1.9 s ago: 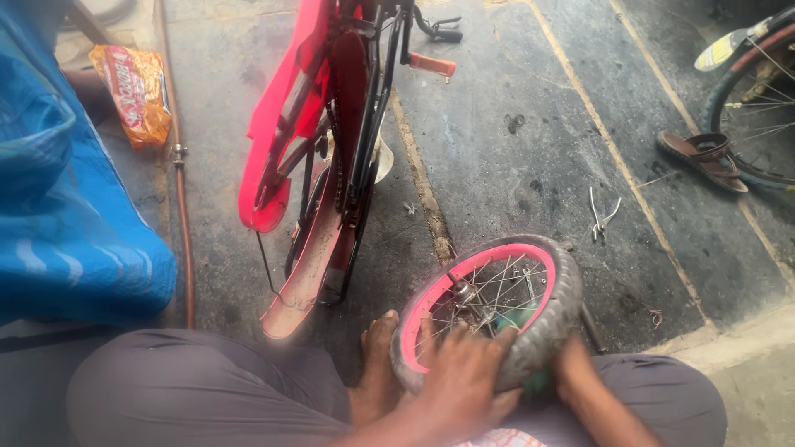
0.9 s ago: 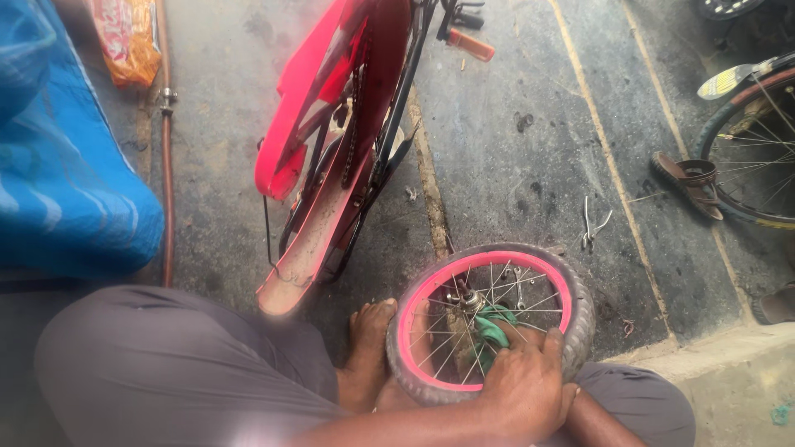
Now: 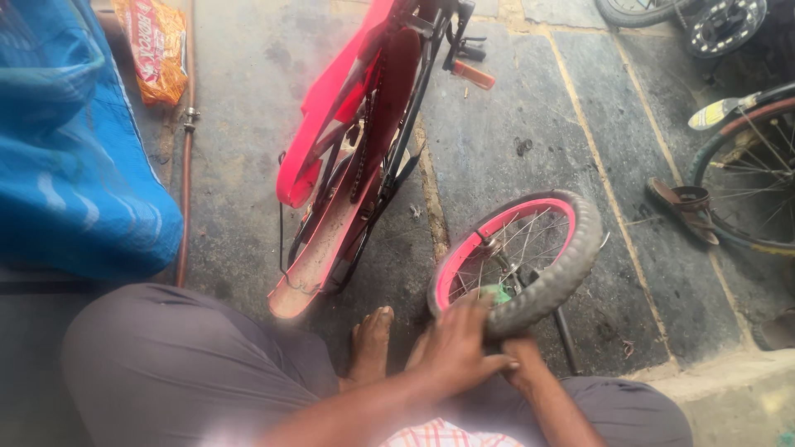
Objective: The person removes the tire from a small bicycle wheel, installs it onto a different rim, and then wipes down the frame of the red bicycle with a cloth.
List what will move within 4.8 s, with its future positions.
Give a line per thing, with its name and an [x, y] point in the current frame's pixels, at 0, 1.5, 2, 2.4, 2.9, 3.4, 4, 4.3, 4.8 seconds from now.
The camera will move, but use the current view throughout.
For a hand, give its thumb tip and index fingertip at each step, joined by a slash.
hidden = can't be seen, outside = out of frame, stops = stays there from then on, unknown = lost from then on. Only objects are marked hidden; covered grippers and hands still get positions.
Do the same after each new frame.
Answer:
small bicycle wheel with pink rim: [514, 264] [486, 305] [505, 287] [489, 250] [524, 249] [504, 249] [515, 271] [513, 280] [502, 278]
green cloth: [494, 296] [491, 310] [566, 329] [654, 390] outside outside outside hidden hidden
dark metal freewheel sprocket: hidden hidden [644, 335] [644, 335] [558, 312] [573, 274] [534, 282] stops
left hand: [514, 361]/[490, 286] [528, 387]/[522, 318] [505, 330]/[487, 274] [486, 253]/[470, 194] [490, 212]/[521, 193] [470, 204]/[517, 191] [527, 258]/[554, 201] [520, 273]/[544, 216] [493, 275]/[521, 218]
right hand: [498, 327]/[486, 316] [490, 342]/[481, 317] [573, 338]/[589, 322] [755, 441]/outside [522, 315]/[520, 308] [530, 290]/[535, 279] [486, 279]/[488, 280] [470, 294]/[493, 286] [463, 293]/[488, 251]

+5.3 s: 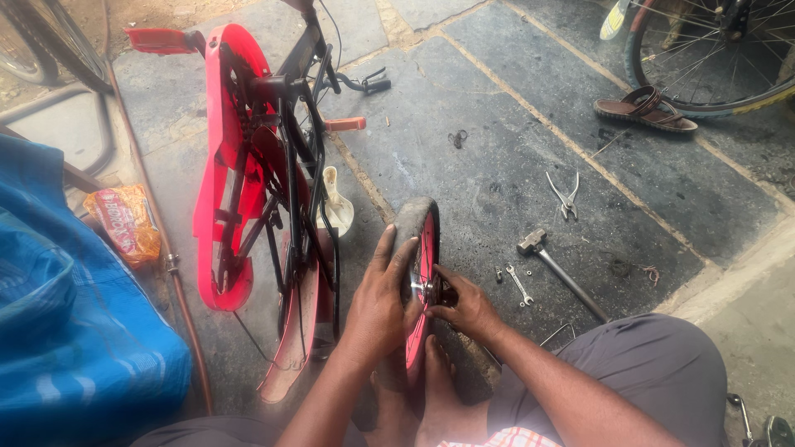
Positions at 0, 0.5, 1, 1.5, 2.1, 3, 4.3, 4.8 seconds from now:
right hand: [425, 312]/[436, 264] [443, 294]/[443, 278] [436, 317]/[441, 269] [460, 261]/[459, 273] [446, 288]/[440, 338] [431, 293]/[436, 287] [428, 311]/[437, 271] [418, 293]/[421, 280]

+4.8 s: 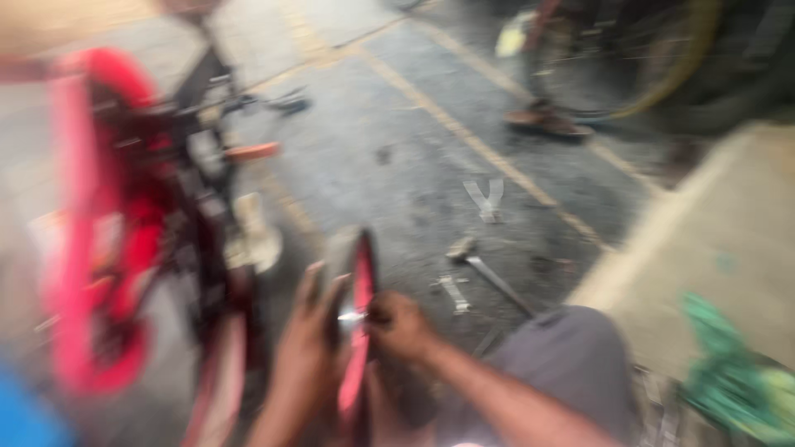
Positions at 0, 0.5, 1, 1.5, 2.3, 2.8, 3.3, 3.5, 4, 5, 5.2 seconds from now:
small bicycle wheel with pink rim: [350, 320] [340, 303] [331, 289] [360, 314] [341, 308] [349, 300] [357, 298] [349, 302] [353, 298] [344, 320] [351, 336]
green cloth: [727, 366] [747, 350] [753, 295] [510, 276] [397, 313] [390, 298] hidden hidden hidden [381, 321] [496, 286]
right hand: [363, 321]/[365, 306] [688, 330]/[701, 327] outside [520, 266]/[526, 218] [410, 312]/[412, 267] [383, 328]/[370, 292] [376, 322]/[369, 289] [374, 320]/[370, 288] [374, 318]/[375, 291] [398, 325]/[383, 313] [528, 279]/[508, 260]

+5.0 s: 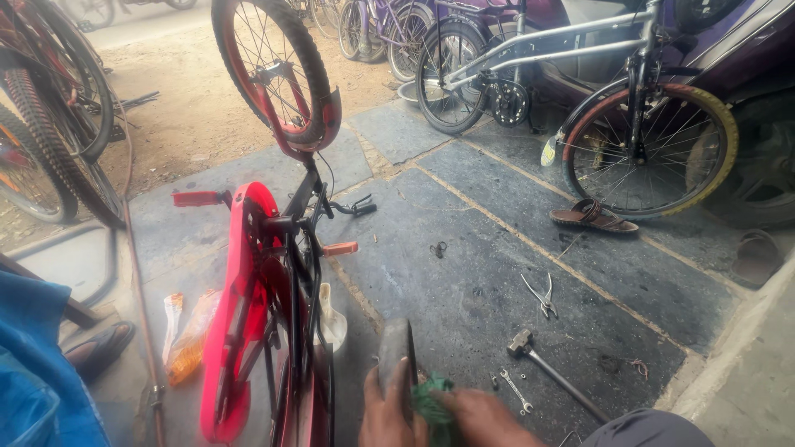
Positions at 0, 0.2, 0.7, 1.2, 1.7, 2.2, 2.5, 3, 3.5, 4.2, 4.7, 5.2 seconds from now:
small bicycle wheel with pink rim: [399, 391] [405, 404] [401, 393] [392, 390] [392, 390] [401, 381] [395, 389] [409, 408] [410, 404] [412, 412] [401, 408] [389, 394]
green cloth: [432, 404] [550, 376] [664, 354] stops
dark metal freewheel sprocket: hidden hidden [426, 393] [454, 387] [422, 396] [429, 393] [427, 393] [440, 403] [441, 400] [441, 407] [442, 402] [604, 350]
left hand: [413, 412]/[400, 354] [418, 403]/[398, 353] [412, 393]/[393, 345] [403, 391]/[384, 343] [408, 392]/[387, 347] [402, 389]/[386, 341] [386, 383]/[365, 348] [366, 407]/[376, 397] [364, 405]/[368, 390] [364, 410]/[372, 410] [362, 408]/[369, 400] [367, 372]/[351, 349]
right hand: [448, 407]/[434, 393] [579, 368]/[557, 347] [433, 372]/[435, 387] [445, 386]/[447, 392] [433, 391]/[431, 402] [433, 395]/[435, 396] [433, 394]/[433, 394] [444, 400]/[442, 400] [438, 404]/[436, 391] [436, 408]/[435, 398] [443, 404]/[446, 393] [596, 354]/[603, 344]

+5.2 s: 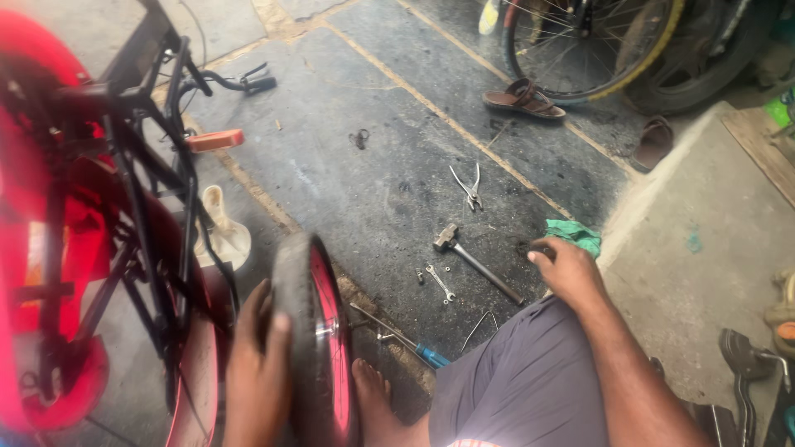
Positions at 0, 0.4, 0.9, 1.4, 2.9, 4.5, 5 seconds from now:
small bicycle wheel with pink rim: [313, 335] [352, 292] [346, 258] [350, 277] [322, 327] [323, 274] [349, 262]
dark metal freewheel sprocket: [539, 251] [525, 220] hidden hidden hidden hidden hidden
silver pliers: [470, 189] [470, 189] [486, 173] [449, 233] [468, 319] stops
long offset ring spanner: [396, 341] [396, 341] [396, 341] [396, 341] [421, 267] [666, 398] outside
left hand: [282, 316]/[258, 287] [349, 292]/[317, 246] [330, 295]/[308, 250] [331, 281]/[309, 235] [329, 313]/[295, 266] [405, 351]/[383, 319] [396, 356]/[373, 321]
right hand: [532, 256]/[537, 244] [520, 223]/[523, 216] [479, 202]/[482, 189] [466, 233]/[464, 227] [432, 278]/[430, 266] [652, 403]/[684, 385] [771, 443]/[767, 434]

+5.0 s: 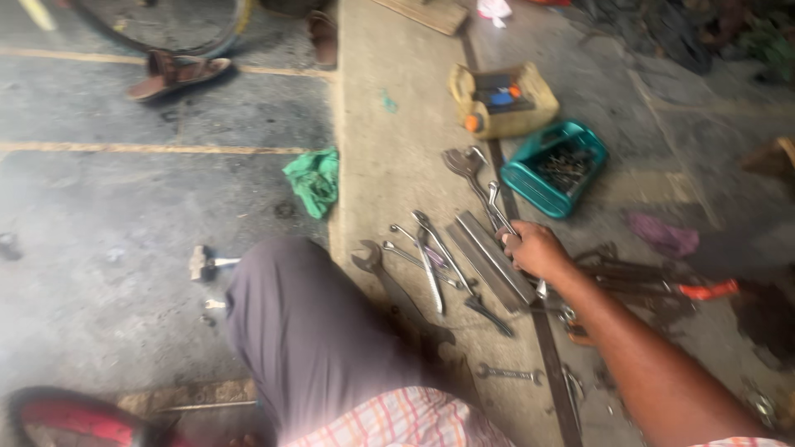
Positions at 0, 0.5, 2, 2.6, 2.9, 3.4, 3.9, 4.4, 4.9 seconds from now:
small bicycle wheel with pink rim: [87, 422] hidden outside outside outside outside outside outside outside
long offset ring spanner: [515, 238] [547, 393] hidden hidden outside outside outside outside outside
flat open-ended spanner: [509, 374] [499, 387] outside outside [136, 446] outside outside [98, 444] outside
right hand: [503, 240]/[501, 235] [519, 400]/[507, 368] outside outside [146, 417]/[137, 391] outside outside outside/[147, 429] [218, 442]/[204, 426]

